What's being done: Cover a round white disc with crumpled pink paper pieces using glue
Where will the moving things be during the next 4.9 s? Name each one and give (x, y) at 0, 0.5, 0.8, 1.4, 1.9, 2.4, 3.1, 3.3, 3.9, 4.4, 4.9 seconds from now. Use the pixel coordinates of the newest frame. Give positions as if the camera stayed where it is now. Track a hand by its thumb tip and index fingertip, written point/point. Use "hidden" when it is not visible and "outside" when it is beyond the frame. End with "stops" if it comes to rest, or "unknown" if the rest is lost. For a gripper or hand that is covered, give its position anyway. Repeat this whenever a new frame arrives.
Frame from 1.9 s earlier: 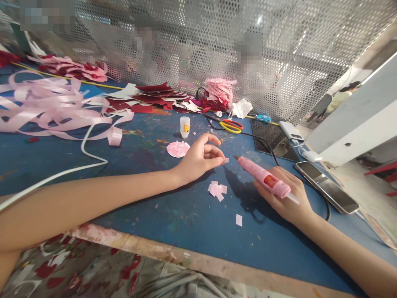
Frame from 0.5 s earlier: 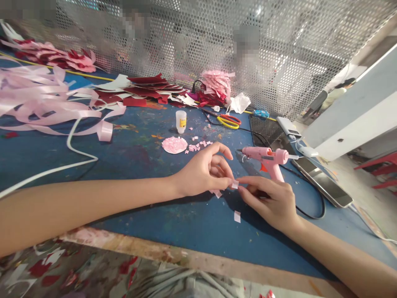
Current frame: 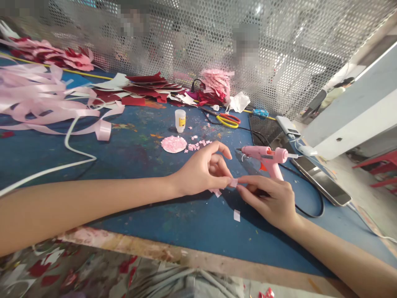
left hand: (236, 183)/(228, 161) (237, 186)/(229, 165) (233, 187)/(229, 166) (236, 186)/(229, 167) (236, 187)/(228, 168) (233, 187)/(229, 169) (234, 186)/(229, 168) (235, 185)/(231, 168) (232, 186)/(235, 171) (229, 187)/(235, 176) (227, 187)/(234, 186)
right hand: (241, 187)/(236, 185) (239, 187)/(236, 184) (239, 187)/(235, 186) (240, 188)/(235, 187) (239, 188)/(236, 187) (238, 188)/(237, 187) (237, 188)/(236, 188) (239, 186)/(238, 187) (239, 188)/(238, 189) (240, 190)/(236, 193) (238, 194)/(238, 197)

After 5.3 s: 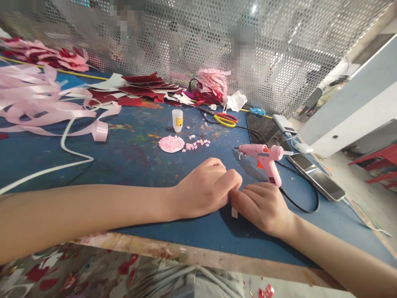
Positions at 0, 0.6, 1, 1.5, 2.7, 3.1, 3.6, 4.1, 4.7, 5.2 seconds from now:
small pink square piece: (232, 185) (235, 179) (238, 176) hidden hidden hidden hidden hidden hidden hidden
left hand: (230, 187)/(232, 193) (230, 182)/(234, 171) (236, 184)/(249, 173) (230, 175)/(230, 175) (225, 189)/(218, 180) (227, 175)/(220, 177) (225, 166)/(221, 167) (223, 160)/(223, 159) (221, 160)/(222, 160) (217, 156)/(223, 154)
right hand: (235, 200)/(238, 206) (241, 184)/(238, 187) (242, 178)/(240, 181) (238, 185)/(253, 194) (242, 188)/(256, 199) (301, 148)/(311, 149) (278, 153)/(266, 155) (253, 160)/(255, 164) (252, 162)/(261, 171) (257, 162)/(259, 162)

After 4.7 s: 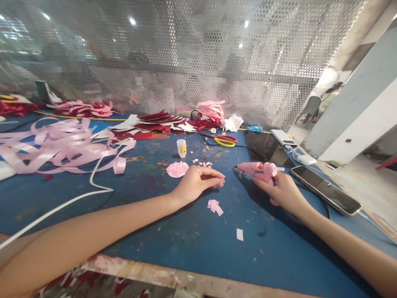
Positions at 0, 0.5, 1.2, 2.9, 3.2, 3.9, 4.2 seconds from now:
pink hot glue gun: (261, 171) (265, 172) (258, 196) (260, 171) stops
small pink square piece: (222, 182) (219, 178) (218, 176) (223, 186) (233, 203) stops
left hand: (223, 181)/(225, 181) (219, 177)/(224, 175) (218, 175)/(212, 164) (223, 187)/(214, 172) (231, 201)/(221, 182) (236, 205)/(225, 187) (237, 206)/(226, 187)
right hand: (253, 180)/(264, 188) (257, 180)/(260, 179) (253, 195)/(253, 194) unknown

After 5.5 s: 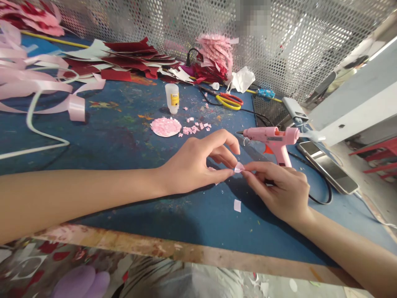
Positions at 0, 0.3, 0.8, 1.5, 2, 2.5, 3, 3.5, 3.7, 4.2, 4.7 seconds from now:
small pink square piece: (239, 168) (239, 172) (240, 173) (237, 178) (237, 187) (243, 189) hidden hidden hidden hidden hidden
left hand: (233, 172)/(236, 158) (233, 171)/(239, 167) (233, 173)/(240, 179) (228, 179)/(231, 165) (231, 188)/(232, 184) (237, 189)/(237, 183) (238, 191)/(254, 188) (208, 128)/(209, 129) (204, 121)/(205, 123) (195, 121)/(203, 116) (195, 113)/(203, 107)
right hand: (245, 171)/(243, 172) (244, 173)/(242, 174) (244, 174)/(244, 176) (242, 179)/(241, 181) (242, 194)/(244, 199) (248, 198)/(246, 198) (246, 179)/(259, 193) (246, 185)/(261, 200) (245, 185)/(261, 200) (245, 186)/(258, 200) (244, 186)/(257, 201)

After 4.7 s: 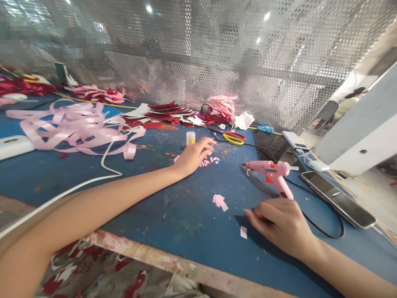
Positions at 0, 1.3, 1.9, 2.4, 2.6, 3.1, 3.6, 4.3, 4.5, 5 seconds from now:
bunch of folded pink pieces: (210, 161) (213, 160) (212, 160) (215, 163) (217, 165) (216, 162) (214, 161) stops
left hand: (209, 151)/(215, 146) (211, 159)/(218, 152) (212, 155)/(216, 149) (216, 166)/(224, 165) (214, 164)/(223, 162) (214, 158)/(221, 156) (215, 165)/(221, 157) (212, 165)/(219, 155) (212, 164)/(218, 158) (212, 163)/(217, 162)
right hand: (250, 211)/(263, 226) (250, 211)/(263, 226) (250, 211)/(263, 225) (250, 211)/(263, 225) (250, 211)/(264, 225) (250, 211)/(263, 225) (234, 188)/(234, 183) (220, 167)/(221, 168) (224, 172)/(225, 173) (244, 188)/(242, 191)

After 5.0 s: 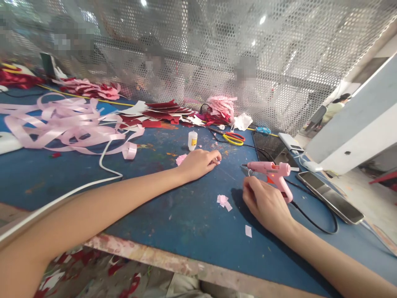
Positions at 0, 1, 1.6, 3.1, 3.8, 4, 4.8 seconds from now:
bunch of folded pink pieces: (217, 161) (217, 161) (219, 159) (230, 171) (227, 162) hidden hidden
left hand: (215, 164)/(220, 162) (215, 164)/(221, 157) (219, 159)/(222, 149) (229, 169)/(234, 168) (229, 165)/(230, 163) (228, 164)/(230, 161) (234, 179)/(243, 172)
right hand: (248, 187)/(245, 191) (221, 166)/(223, 167) (227, 155)/(226, 159) (238, 145)/(240, 147) (234, 141)/(234, 139) (232, 142)/(238, 141) unknown

